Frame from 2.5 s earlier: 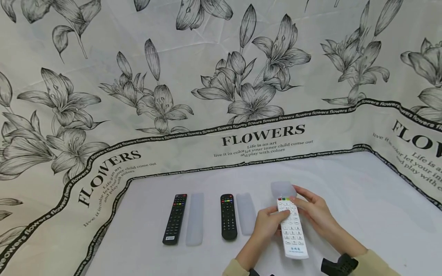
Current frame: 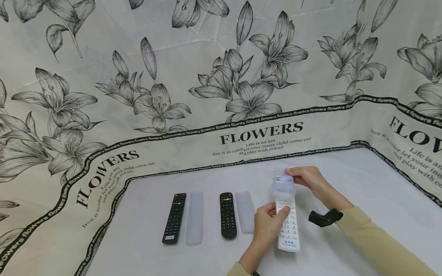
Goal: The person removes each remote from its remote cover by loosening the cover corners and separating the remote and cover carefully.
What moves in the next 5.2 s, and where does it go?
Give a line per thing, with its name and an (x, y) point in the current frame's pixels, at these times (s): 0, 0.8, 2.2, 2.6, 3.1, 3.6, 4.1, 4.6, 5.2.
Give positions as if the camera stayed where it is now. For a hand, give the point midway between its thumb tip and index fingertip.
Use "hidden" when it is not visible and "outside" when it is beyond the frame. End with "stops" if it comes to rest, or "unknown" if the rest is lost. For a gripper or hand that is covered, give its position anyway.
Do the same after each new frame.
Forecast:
white remote control: (287, 216) (284, 217) (286, 215) (287, 214) (291, 220) (294, 223) (289, 220) stops
translucent silicone remote cover: (283, 185) (283, 185) (281, 177) (280, 178) (283, 180) (287, 181) (286, 178) (285, 176) (283, 175)
left hand: (292, 204) (290, 204) (291, 203) (292, 203) (297, 209) (300, 211) (296, 209) stops
right hand: (291, 170) (280, 175) (292, 162) (292, 173) (289, 172) (290, 167) (282, 170) stops

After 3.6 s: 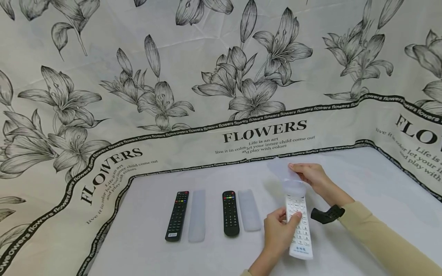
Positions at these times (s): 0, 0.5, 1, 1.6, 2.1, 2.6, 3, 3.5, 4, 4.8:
white remote control: (298, 222) (293, 219) (292, 220) (293, 220) (293, 220) (289, 215) (286, 212) (283, 212) (280, 210) (280, 210)
translucent silicone remote cover: (290, 179) (289, 177) (288, 175) (287, 174) (286, 171) (290, 171) (292, 171) (290, 173) (290, 177) (294, 179)
left hand: (304, 210) (299, 207) (298, 209) (299, 210) (299, 211) (295, 208) (291, 204) (285, 206) (292, 201) (297, 204)
right hand: (294, 165) (286, 169) (288, 165) (288, 169) (291, 164) (296, 162) (296, 163) stops

